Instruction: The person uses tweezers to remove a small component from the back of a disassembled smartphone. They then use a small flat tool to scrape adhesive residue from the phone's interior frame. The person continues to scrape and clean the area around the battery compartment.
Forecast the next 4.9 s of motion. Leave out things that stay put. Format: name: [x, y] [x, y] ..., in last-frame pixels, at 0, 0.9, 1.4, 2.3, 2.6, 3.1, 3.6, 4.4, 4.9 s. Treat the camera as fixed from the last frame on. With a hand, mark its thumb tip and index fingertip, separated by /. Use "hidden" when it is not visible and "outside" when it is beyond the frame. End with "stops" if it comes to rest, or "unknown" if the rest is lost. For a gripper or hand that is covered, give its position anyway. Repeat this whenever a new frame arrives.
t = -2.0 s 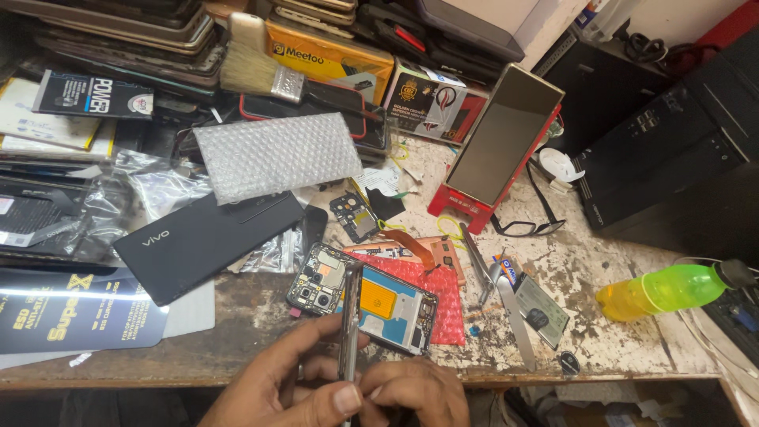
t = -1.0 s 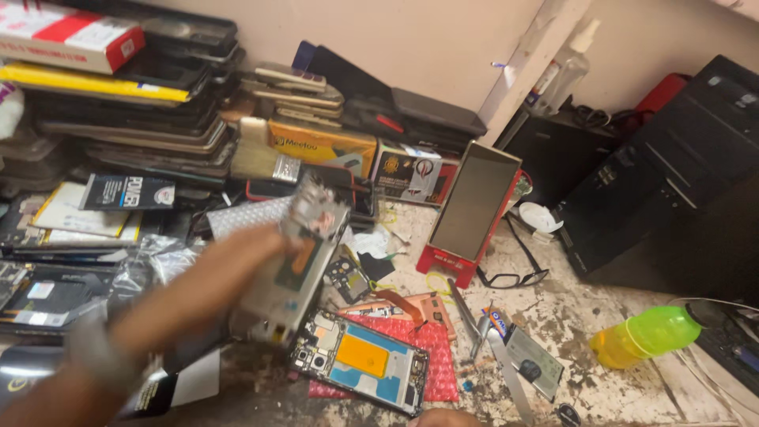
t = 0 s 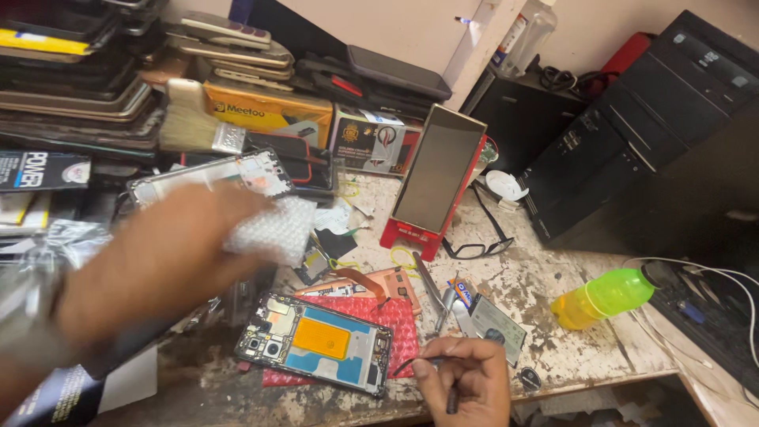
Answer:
opened smartphone with orange and blue battery bay: [315, 344] [315, 344] [314, 338] [291, 348] [330, 323] hidden [241, 262] [218, 253] [207, 274]
black tweezers: [452, 397] [398, 348] [381, 348] [406, 375] [423, 385] [408, 415] [396, 417] [380, 415] [368, 411]
small thin black strip: [410, 363] hidden hidden [393, 330] [408, 336] [386, 369] [357, 384] [345, 390] [357, 377]
red bubble wrap pouch: [350, 339] [350, 339] [332, 328] [336, 355] [339, 345] stops
left hand: [265, 254]/[269, 210] [327, 390]/[329, 369] [297, 371]/[297, 349] [218, 384]/[223, 376] [237, 356]/[248, 341] [268, 387]/[290, 333] [273, 421]/[309, 343] [271, 414]/[300, 370] [284, 422]/[307, 376]
right hand: [418, 361]/[452, 348] [382, 325]/[410, 299] [371, 330]/[399, 295] [384, 341]/[422, 321] [402, 350]/[443, 329] [379, 380]/[411, 359] [361, 394]/[373, 374] [350, 391]/[364, 375] [349, 385]/[377, 358]

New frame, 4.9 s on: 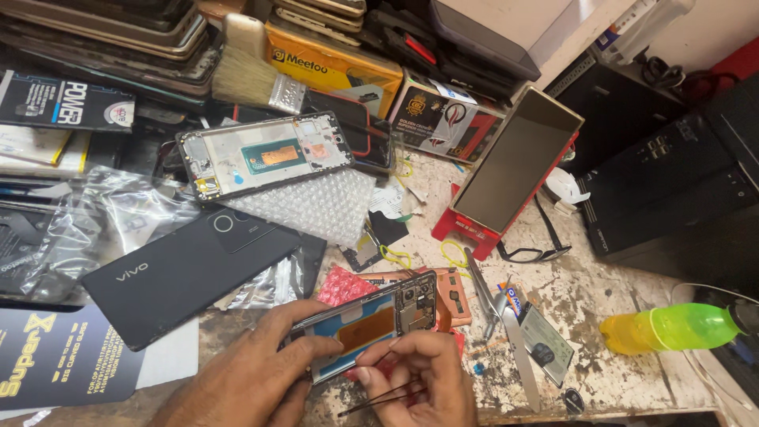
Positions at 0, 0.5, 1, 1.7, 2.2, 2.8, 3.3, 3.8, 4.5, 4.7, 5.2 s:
opened smartphone with orange and blue battery bay: [362, 326] [375, 331] [367, 325] [375, 327] [380, 327] [382, 328] [378, 329] [378, 329] [376, 323] [374, 323] [370, 329]
black tweezers: [385, 396] [454, 390] [445, 395] [442, 417] hidden hidden [401, 416] [420, 400] [412, 391] [407, 406] [399, 401]
small thin black strip: [377, 361] [414, 358] [418, 356] hidden hidden hidden hidden hidden [371, 355] [365, 365] [358, 365]
left hand: [298, 391]/[326, 351] [305, 373]/[334, 338] [303, 372]/[321, 359] [314, 375]/[332, 360] [316, 370]/[336, 352] [316, 367]/[340, 346] [317, 359]/[337, 347] [319, 360]/[337, 346] [316, 367]/[336, 345] [313, 371]/[334, 346] [302, 389]/[325, 367]
right hand: [368, 367]/[400, 345] [426, 358]/[448, 354] [411, 373]/[426, 368] [404, 405]/[408, 360] outside/[356, 366] [384, 426]/[359, 360] [403, 417]/[375, 350] [452, 417]/[414, 340] [387, 367]/[400, 361] [385, 372]/[395, 372] [384, 376]/[389, 372]

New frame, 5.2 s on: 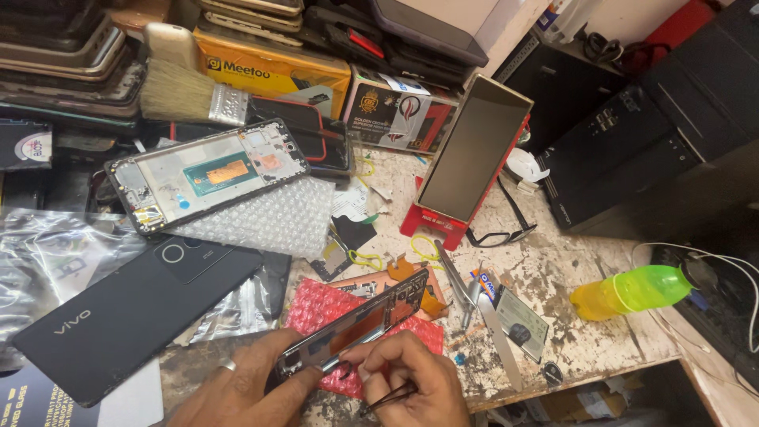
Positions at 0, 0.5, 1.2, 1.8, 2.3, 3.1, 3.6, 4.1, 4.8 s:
black tweezers: [390, 396] [398, 395] [396, 394] [394, 394] [392, 394] [380, 400] [376, 407] [369, 402] [371, 401]
left hand: [292, 400]/[312, 375] [295, 412]/[310, 392] [297, 407]/[314, 375] [292, 393]/[318, 355] [300, 394]/[314, 365] [296, 408]/[311, 381] [293, 410]/[306, 383] [292, 419]/[305, 392] [298, 420]/[309, 386]
right hand: [372, 374]/[377, 370] [374, 370]/[379, 371] [374, 371]/[378, 370] [375, 371]/[379, 371] [360, 365]/[387, 350] [351, 362]/[382, 362] [344, 367]/[377, 366] stops

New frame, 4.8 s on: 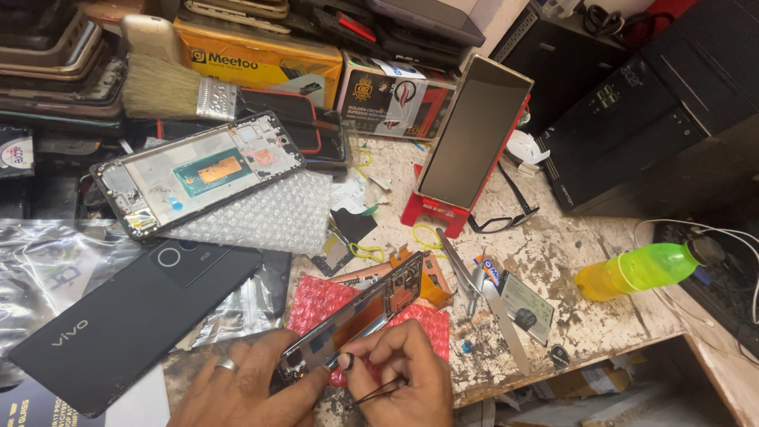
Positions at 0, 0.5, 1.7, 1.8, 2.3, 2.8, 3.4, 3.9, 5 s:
black tweezers: [379, 390] [379, 392] [368, 395] [368, 395] [366, 389] [367, 385] [375, 379] [375, 375] [402, 338]
small thin black strip: [347, 359] [349, 359] [341, 359] [341, 359] [340, 359] [345, 353] [355, 352] [359, 348] hidden
right hand: [350, 358]/[379, 358] [350, 356]/[381, 357] [345, 357]/[375, 364] [345, 356]/[374, 364] [343, 358]/[374, 353] [349, 356]/[370, 345] [354, 348]/[375, 341] [358, 346]/[379, 338] [372, 340]/[390, 329]

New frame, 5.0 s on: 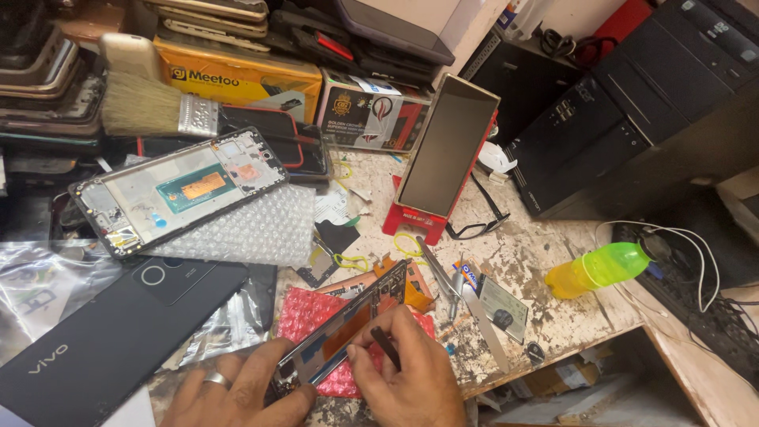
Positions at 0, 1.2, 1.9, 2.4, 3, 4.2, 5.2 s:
black tweezers: [385, 346] [376, 344] [378, 348] [380, 353] [366, 347] [361, 344] [374, 336]
right hand: [356, 350]/[373, 338] [369, 344]/[386, 318] [382, 356]/[373, 333] [370, 359]/[367, 335] [367, 355]/[371, 331] [376, 357]/[369, 339] [370, 351]/[380, 340]

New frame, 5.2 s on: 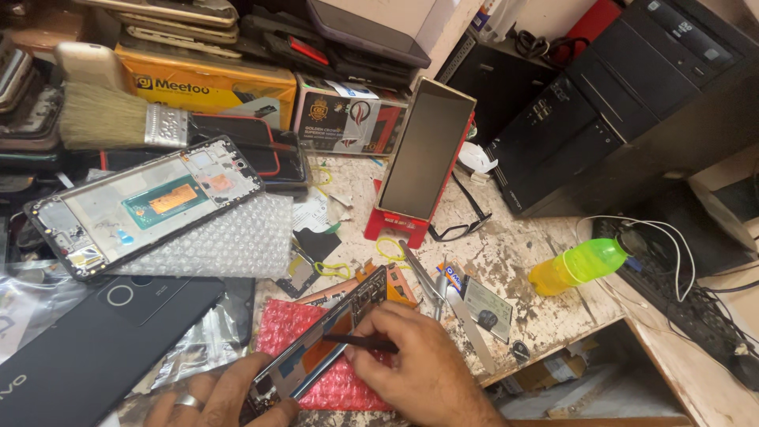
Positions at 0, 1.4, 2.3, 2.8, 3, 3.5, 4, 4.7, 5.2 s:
opened smartphone with orange and blue battery bay: [319, 343] [317, 345] [316, 344] [321, 343] [323, 342] [327, 341] [332, 340] stops
black tweezers: [362, 342] [349, 366] [336, 386] [363, 383] [363, 390] [337, 391] [339, 391] [340, 392] [362, 390]
right hand: [358, 357]/[368, 345] [361, 369]/[356, 345] [363, 373]/[346, 350] [375, 369]/[373, 353] [369, 374]/[364, 355] [364, 389]/[350, 359] [366, 387]/[352, 360] [366, 391]/[350, 365] [382, 383]/[380, 365]

